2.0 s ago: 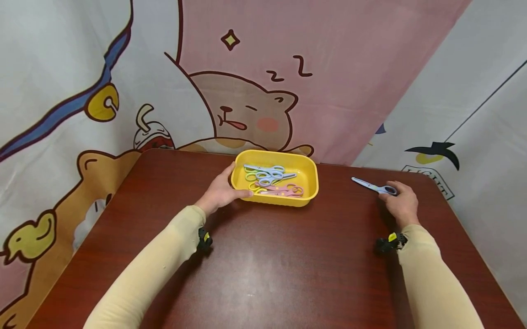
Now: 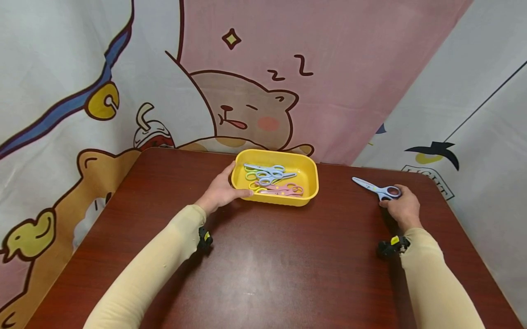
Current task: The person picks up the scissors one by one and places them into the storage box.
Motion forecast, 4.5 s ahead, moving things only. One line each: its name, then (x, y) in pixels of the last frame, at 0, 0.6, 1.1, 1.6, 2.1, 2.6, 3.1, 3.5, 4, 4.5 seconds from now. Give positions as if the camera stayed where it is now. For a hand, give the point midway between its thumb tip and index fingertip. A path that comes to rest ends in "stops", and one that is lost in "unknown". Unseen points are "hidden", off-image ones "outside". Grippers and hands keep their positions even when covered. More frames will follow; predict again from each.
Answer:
light blue scissors: (379, 190) (377, 189) (372, 186) (368, 184) (362, 182) (355, 175) (348, 169) (340, 166) (329, 163) (316, 160)
right hand: (396, 195) (398, 192) (392, 188) (384, 184) (380, 182) (374, 176) (367, 170) (360, 166) (349, 164) (335, 160)

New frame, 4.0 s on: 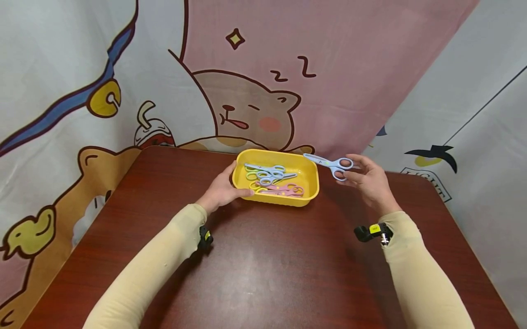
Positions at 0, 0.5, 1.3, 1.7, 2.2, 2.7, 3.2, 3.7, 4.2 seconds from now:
light blue scissors: (330, 164) (318, 161) (297, 161) (292, 163) (283, 169) (275, 171) (270, 176) (266, 178) (265, 176)
right hand: (350, 165) (336, 161) (316, 160) (309, 160) (300, 165) (292, 168) (288, 172) (289, 175) (294, 172)

